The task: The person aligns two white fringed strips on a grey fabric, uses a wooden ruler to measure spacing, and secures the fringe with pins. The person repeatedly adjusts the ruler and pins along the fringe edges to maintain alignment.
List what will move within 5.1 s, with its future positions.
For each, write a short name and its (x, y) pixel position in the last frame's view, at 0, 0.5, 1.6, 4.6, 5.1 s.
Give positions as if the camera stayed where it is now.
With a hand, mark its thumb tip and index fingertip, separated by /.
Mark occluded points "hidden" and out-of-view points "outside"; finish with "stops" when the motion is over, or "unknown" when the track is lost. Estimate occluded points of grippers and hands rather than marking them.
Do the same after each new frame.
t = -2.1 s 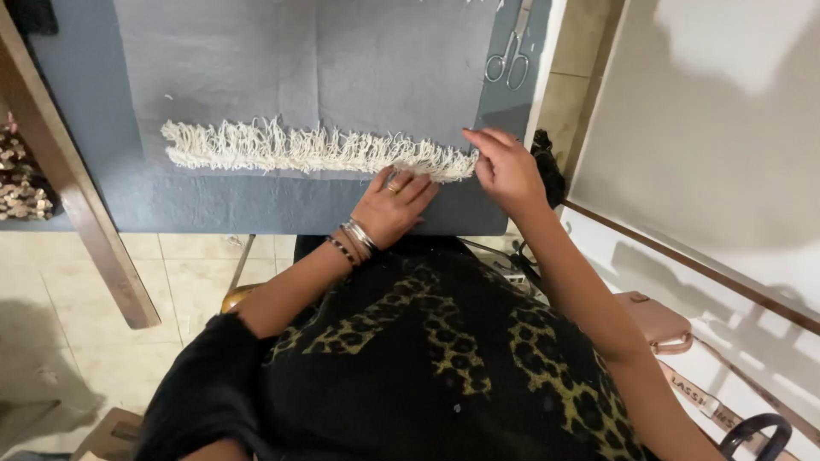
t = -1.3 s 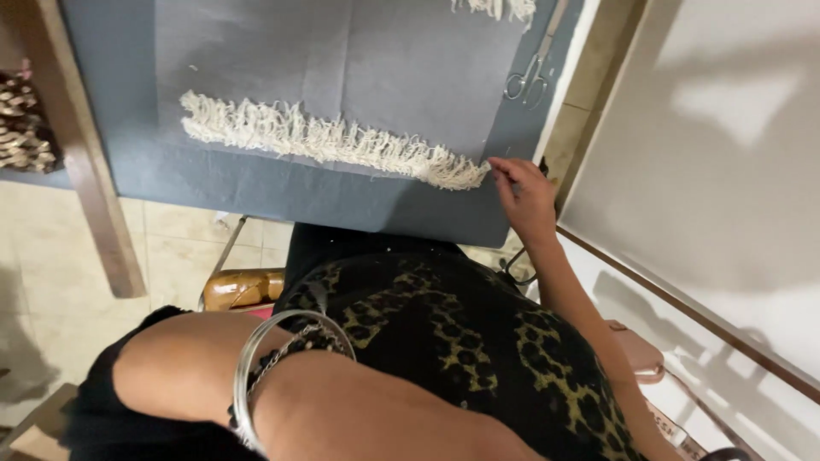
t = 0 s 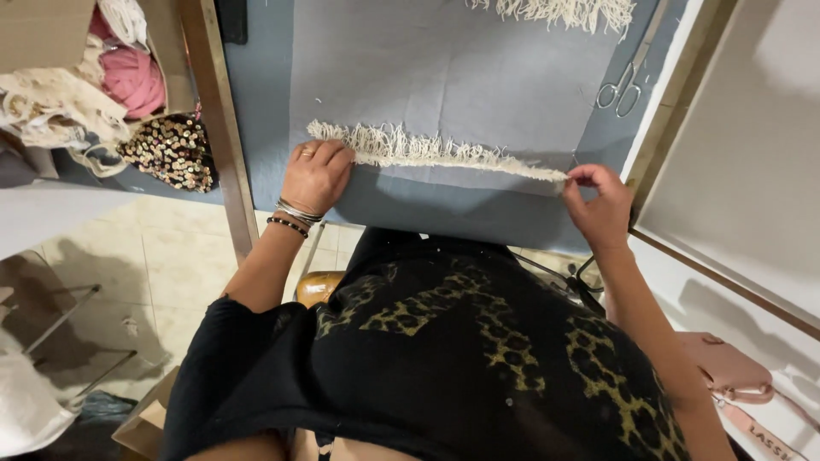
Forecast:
left hand: (350, 162)/(352, 152) (316, 153)/(324, 148) (307, 113)/(309, 107) unknown
right hand: (568, 178)/(569, 177) (569, 193)/(571, 187) (569, 147)/(566, 142) unknown

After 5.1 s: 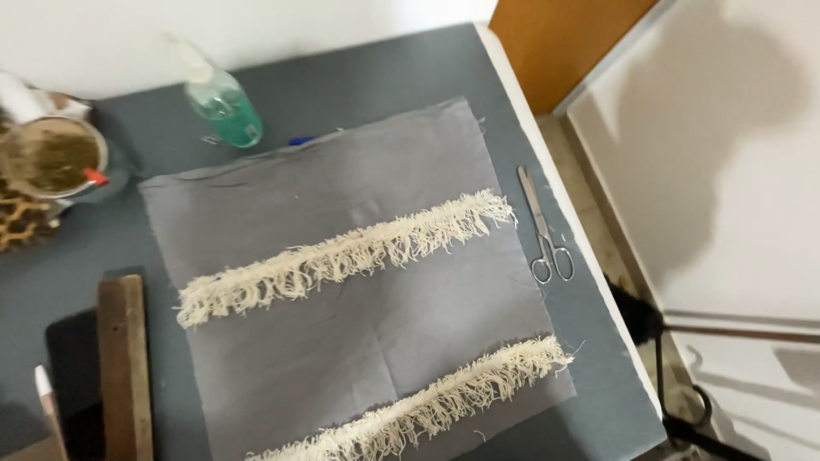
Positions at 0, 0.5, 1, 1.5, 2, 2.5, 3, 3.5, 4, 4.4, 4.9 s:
white fringed strip: (416, 412) (416, 412) (416, 412) (412, 425) (401, 427) (399, 437) (393, 431) (380, 402) (397, 445) stops
grey fabric square: (359, 288) (359, 288) (359, 288) (359, 288) (359, 288) (359, 288) (359, 288) (359, 288) (349, 321) (368, 324) (392, 297)

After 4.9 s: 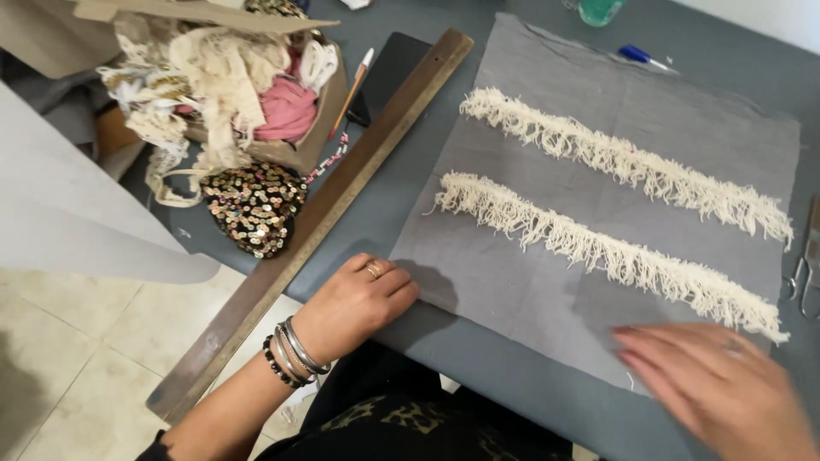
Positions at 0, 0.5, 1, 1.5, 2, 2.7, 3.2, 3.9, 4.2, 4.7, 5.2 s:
long wooden ruler: (314, 220) (345, 165) (319, 187) hidden (545, 33) (617, 123) (626, 121) (608, 113) (597, 85) (594, 11) (258, 349)
small sewing pin: hidden hidden hidden hidden hidden outside outside outside (782, 200) hidden hidden
left hand: (400, 297)/(402, 297) (368, 188)/(354, 142) (319, 226)/(290, 148) unknown
right hand: (634, 380)/(620, 339) (544, 317)/(534, 308) (560, 316)/(542, 309) (584, 343)/(570, 273) outside outside outside (813, 212)/(815, 206) (778, 215)/(775, 212) (734, 225)/(733, 217) (695, 244)/(686, 225)

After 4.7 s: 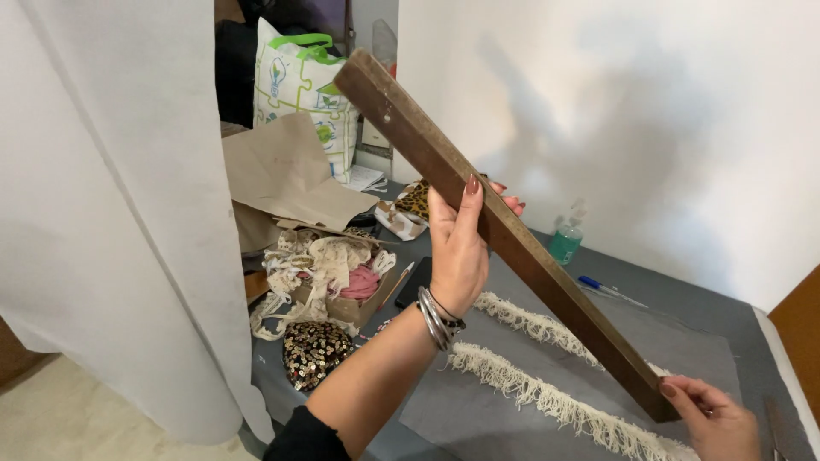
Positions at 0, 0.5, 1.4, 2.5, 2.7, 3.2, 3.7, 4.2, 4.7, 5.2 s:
long wooden ruler: (510, 239) (375, 316) (375, 448) (381, 431) (380, 438) (375, 446) (379, 442) (381, 436) (382, 433) (391, 424)
small sewing pin: hidden hidden (588, 393) (571, 394) (527, 387) (418, 371) stops
left hand: (473, 182)/(469, 169) (440, 284)/(441, 277) (411, 424)/(405, 374) (410, 424)/(408, 370) (412, 423)/(409, 370) (410, 420)/(409, 370) (407, 427)/(409, 377) (412, 440)/(407, 376) (410, 432)/(406, 374) (400, 454)/(403, 377)
right hand: (667, 390)/(665, 385) (637, 397)/(629, 384) (596, 416)/(587, 402) (584, 411)/(575, 402) (588, 421)/(577, 408) (433, 396)/(417, 383) (429, 395)/(413, 378) stops

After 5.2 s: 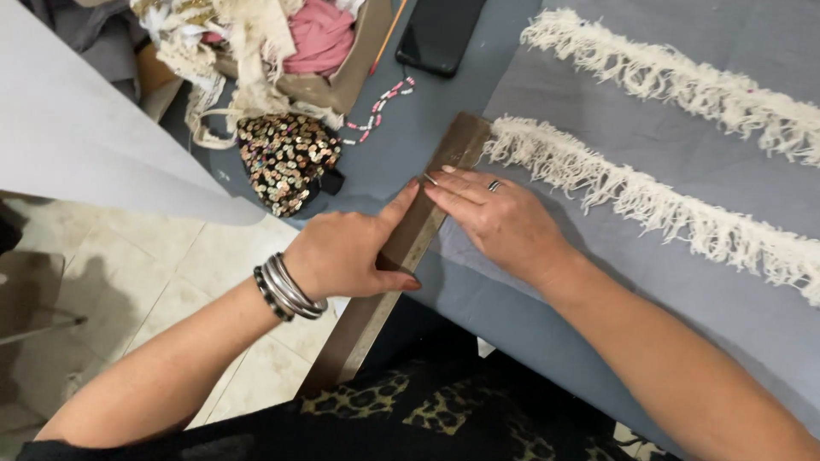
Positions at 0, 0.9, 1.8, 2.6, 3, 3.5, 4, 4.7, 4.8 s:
white fringed strip: (673, 209) (673, 209) (673, 209) (673, 209) (695, 224) (712, 219) (689, 209) stops
long wooden ruler: (400, 250) (415, 227) (414, 228) (410, 232) (410, 236) (402, 238) stops
left hand: (414, 285)/(413, 181) (380, 333)/(375, 262) (380, 334)/(376, 262) (490, 121)/(492, 111) (481, 123)/(480, 116) (477, 121)/(472, 117) (472, 117)/(474, 105) (472, 113)/(481, 117) (473, 113)/(479, 120)
right hand: (444, 210)/(431, 192) (449, 205)/(425, 188) (454, 204)/(427, 187) (446, 202)/(426, 188) (485, 154)/(470, 146) (484, 114)/(484, 108) (489, 108)/(494, 101) (517, 106)/(501, 105) (519, 116)/(499, 111)

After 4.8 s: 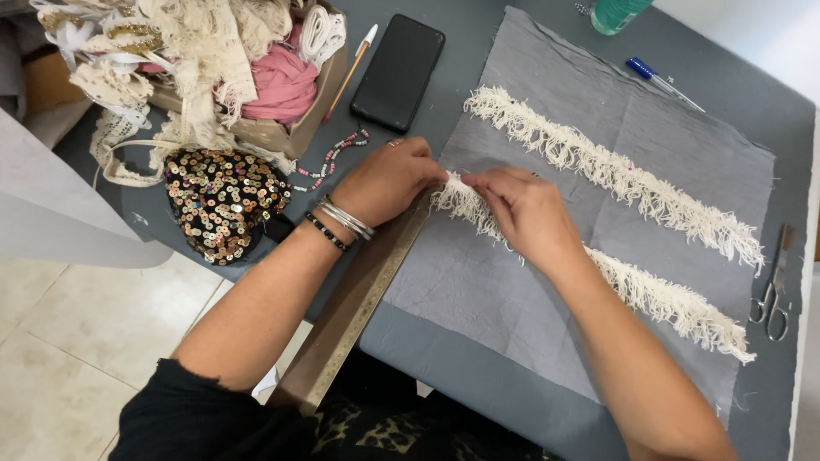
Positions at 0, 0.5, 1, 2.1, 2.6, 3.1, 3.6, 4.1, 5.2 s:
white fringed strip: (600, 269) (628, 268) (631, 267) (650, 279) (660, 286) (657, 282) (647, 276) stops
small sewing pin: hidden hidden hidden hidden hidden (766, 284) (746, 279) (733, 279) (730, 281)
left hand: (432, 179)/(437, 185) (433, 180)/(445, 183) (433, 182)/(447, 180) (436, 184)/(450, 164) (438, 187)/(448, 172) stops
right hand: (481, 189)/(463, 183) (479, 210)/(460, 201) (511, 183)/(502, 169) (569, 166)/(563, 143) outside (772, 293)/(803, 297) (753, 288)/(760, 284) (738, 290)/(743, 284) (731, 293)/(734, 284)

